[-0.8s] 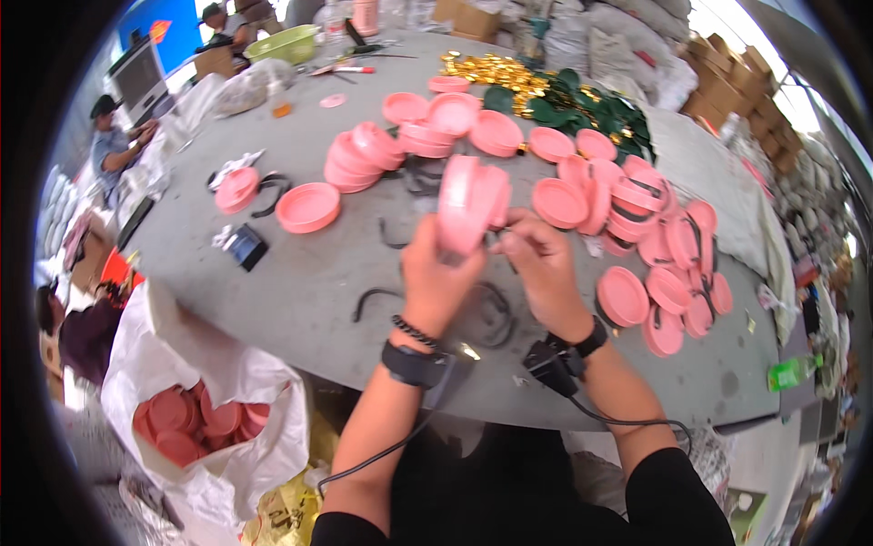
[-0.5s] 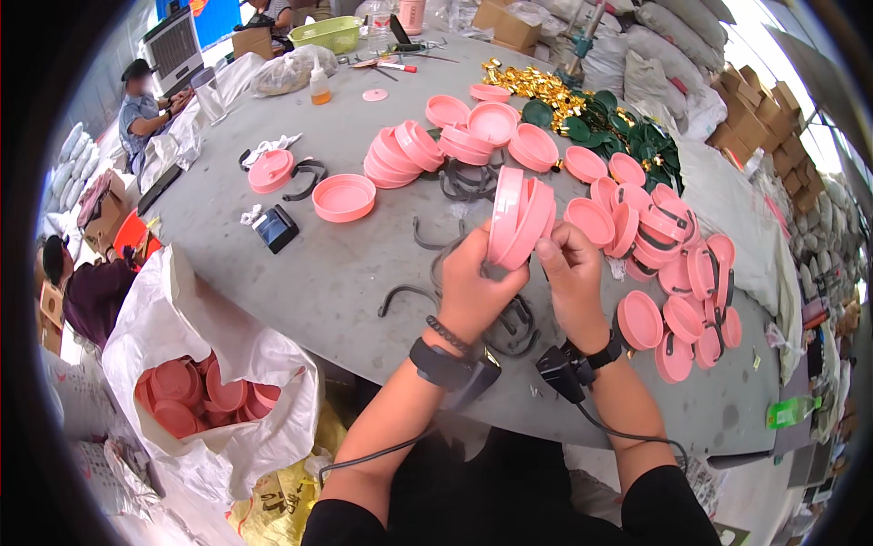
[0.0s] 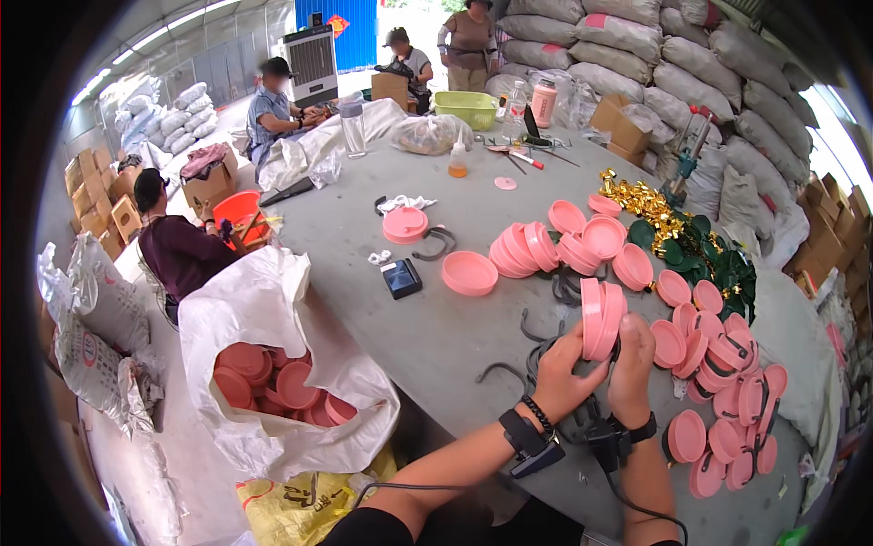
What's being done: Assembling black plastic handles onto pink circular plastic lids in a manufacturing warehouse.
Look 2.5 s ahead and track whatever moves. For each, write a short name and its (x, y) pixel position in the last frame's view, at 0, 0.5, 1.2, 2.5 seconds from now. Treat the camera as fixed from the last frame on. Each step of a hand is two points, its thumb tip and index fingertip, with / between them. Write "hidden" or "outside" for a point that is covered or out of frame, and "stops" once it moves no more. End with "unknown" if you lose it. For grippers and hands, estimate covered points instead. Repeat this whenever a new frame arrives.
stack of pink plastic lids: (602, 318) (570, 322) (577, 313) (589, 331)
black curved plastic handle: (605, 346) (596, 338) (584, 350) (601, 366)
left hand: (606, 363)/(595, 331) (570, 325)/(586, 325) (568, 323)/(577, 299) (582, 338)/(585, 317)
right hand: (629, 317)/(618, 341) (584, 338)/(598, 341) (611, 310)/(616, 305) (626, 319)/(632, 295)

